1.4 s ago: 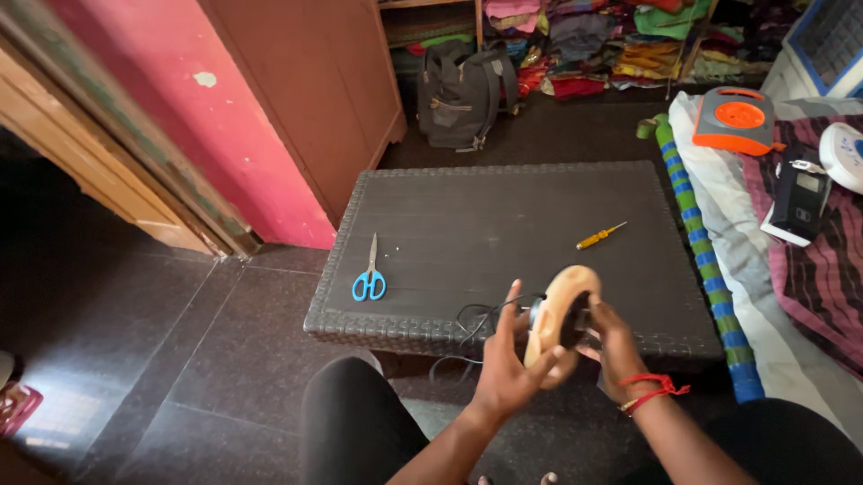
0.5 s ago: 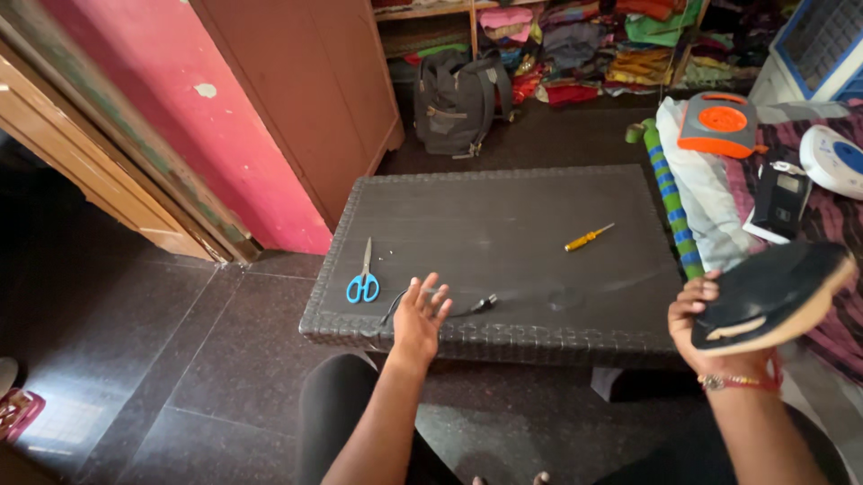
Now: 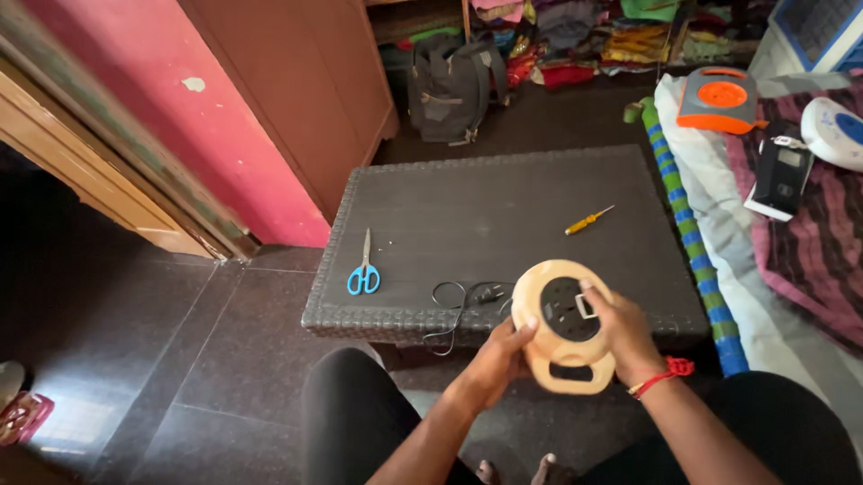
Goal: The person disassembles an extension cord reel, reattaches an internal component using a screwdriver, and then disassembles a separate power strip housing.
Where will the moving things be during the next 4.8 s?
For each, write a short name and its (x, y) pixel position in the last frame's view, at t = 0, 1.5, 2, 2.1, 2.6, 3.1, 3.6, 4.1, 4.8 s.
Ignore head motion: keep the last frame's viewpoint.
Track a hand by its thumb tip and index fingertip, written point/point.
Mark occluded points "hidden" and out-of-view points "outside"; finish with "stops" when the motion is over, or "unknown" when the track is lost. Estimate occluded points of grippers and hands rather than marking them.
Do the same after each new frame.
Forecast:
beige and black extension cord reel: (564, 323) (539, 331) (531, 322) (533, 323) (547, 312) (534, 321) (547, 319) (538, 326) (533, 313)
left hand: (533, 318)/(549, 315) (531, 362)/(516, 320) (527, 339)/(516, 321) (527, 343)/(514, 321) (537, 339)/(516, 302) (523, 330)/(516, 311) (537, 335)/(520, 304) (531, 338)/(515, 307) (530, 329)/(487, 280)
right hand: (588, 284)/(576, 291) (565, 315)/(546, 352) (538, 335)/(554, 297) (536, 336)/(558, 319) (569, 317)/(546, 342) (535, 328)/(558, 308) (566, 315)/(560, 327) (544, 335)/(563, 337) (535, 330)/(557, 324)

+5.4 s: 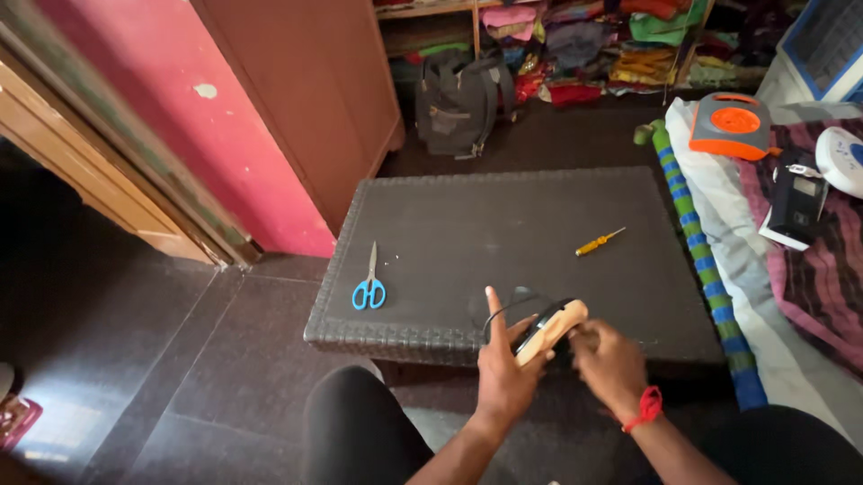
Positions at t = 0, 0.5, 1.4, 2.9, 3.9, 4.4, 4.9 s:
beige and black extension cord reel: (550, 331) (542, 340) (712, 330) (551, 342) (554, 338) stops
left hand: (548, 347)/(483, 285) (534, 349)/(451, 296) (452, 295)/(479, 332) (540, 358)/(531, 370) (542, 353)/(524, 334) (535, 349)/(519, 329) (539, 350)/(522, 326)
right hand: (573, 335)/(575, 341) (560, 331)/(579, 319) (698, 295)/(672, 293) (576, 331)/(557, 358) (576, 330)/(562, 346) (550, 342)/(576, 345) (566, 329)/(575, 323)

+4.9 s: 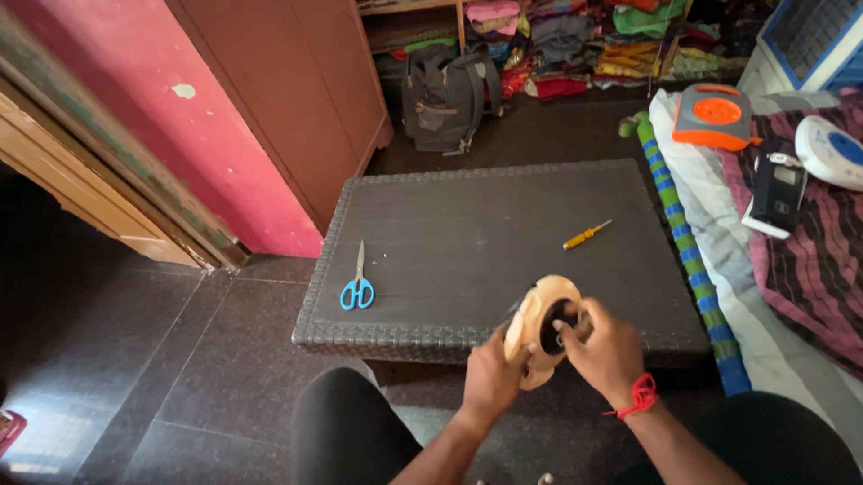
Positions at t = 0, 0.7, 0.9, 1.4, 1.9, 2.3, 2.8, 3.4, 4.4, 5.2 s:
beige and black extension cord reel: (543, 327) (562, 328) (550, 316) (498, 314) (509, 311) (528, 309) (605, 285) (802, 274) (855, 231) outside
left hand: (533, 342)/(516, 318) (535, 345)/(538, 304) (534, 343)/(523, 310) (472, 319)/(485, 321) (492, 327)/(501, 326) (515, 328)/(523, 328) (586, 310)/(591, 303) (638, 338)/(650, 309) (697, 299)/(684, 263) (684, 302)/(670, 264)
right hand: (559, 321)/(569, 314) (590, 310)/(554, 339) (582, 314)/(552, 342) (565, 328)/(550, 344) (541, 337)/(529, 345) (553, 331)/(538, 343) (627, 315)/(607, 311) (812, 315)/(795, 307) (852, 256)/(858, 273) (761, 217)/(791, 226)

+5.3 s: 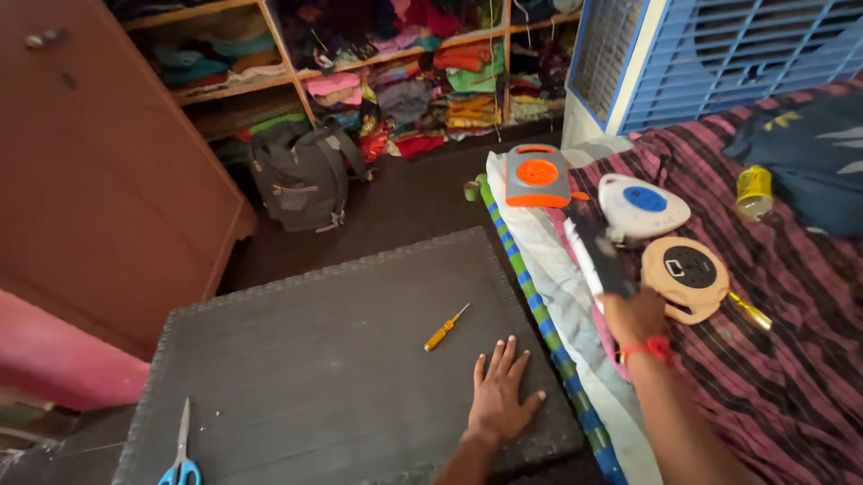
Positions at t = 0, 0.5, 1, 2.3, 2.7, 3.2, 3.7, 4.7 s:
black and white power strip: (599, 259) (443, 373) (313, 449) outside (302, 473) (313, 448) (308, 452) (341, 447)
left hand: (539, 398)/(522, 354) (422, 378)/(475, 379) (310, 461)/(328, 441) outside outside/(341, 474) (285, 467)/(343, 454) (278, 472)/(349, 455) (311, 468)/(364, 458)
right hand: (599, 286)/(624, 291) (470, 437)/(479, 416) outside/(359, 473) outside outside outside outside outside

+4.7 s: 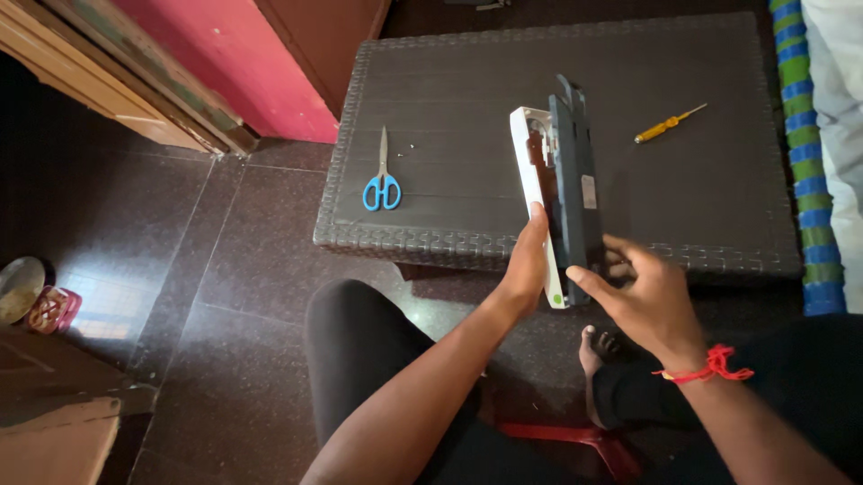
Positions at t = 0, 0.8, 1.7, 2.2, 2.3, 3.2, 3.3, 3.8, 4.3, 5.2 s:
black and white power strip: (561, 198) (566, 200) (582, 222) (588, 238) (582, 237) (564, 190) (574, 174) (532, 177) (514, 170) (530, 186)
yellow screwdriver: (666, 125) (666, 125) (666, 125) (666, 125) (666, 125) (666, 125) (666, 125) (666, 125) (679, 117) (618, 249)
left hand: (534, 206)/(579, 216) (548, 206)/(570, 206) (562, 221)/(589, 217) (565, 229)/(583, 212) (566, 231)/(582, 209) (542, 168)/(574, 171) (553, 154)/(596, 166) (493, 166)/(552, 150) (471, 164)/(540, 155) (516, 194)/(555, 168)
right hand: (577, 275)/(593, 247) (578, 279)/(578, 260) (577, 270)/(619, 227) (580, 286)/(614, 230) (576, 287)/(616, 235) (594, 229)/(591, 196) (601, 223)/(611, 179) (664, 164)/(647, 123) (667, 160)/(644, 123) (598, 254)/(582, 248)

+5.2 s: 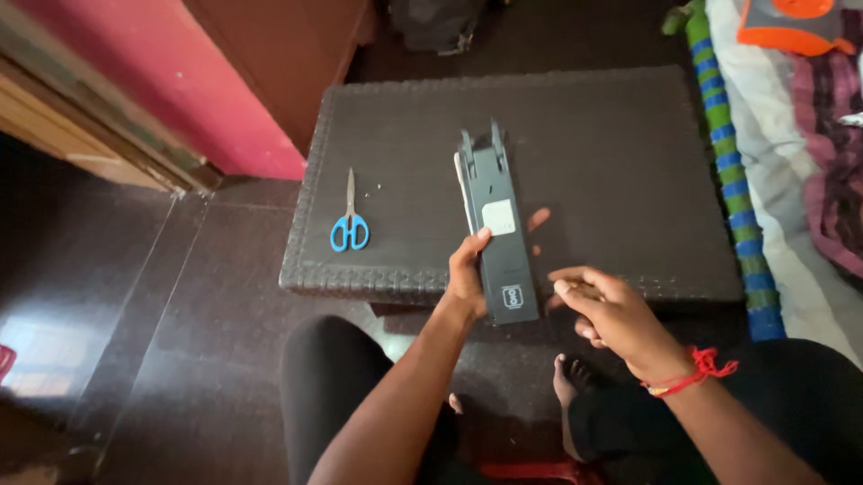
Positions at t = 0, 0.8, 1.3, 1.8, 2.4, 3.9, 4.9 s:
black and white power strip: (498, 226) (500, 217) (520, 227) (520, 242) (499, 200) (487, 203) (471, 226)
yellow screwdriver: (580, 288) (558, 308) (569, 284) (603, 262) (601, 232) (547, 250) (530, 258)
left hand: (484, 234)/(520, 209) (488, 230)/(528, 202) (541, 248)/(522, 235) (542, 264)/(525, 250) (524, 232)/(508, 212) (514, 229)/(489, 210) (493, 233)/(474, 229)
right hand: (564, 291)/(549, 284) (559, 288)/(535, 291) (546, 292)/(545, 305) (579, 258)/(580, 254) (618, 260)/(620, 244) (566, 278)/(573, 258) (556, 272)/(555, 244)

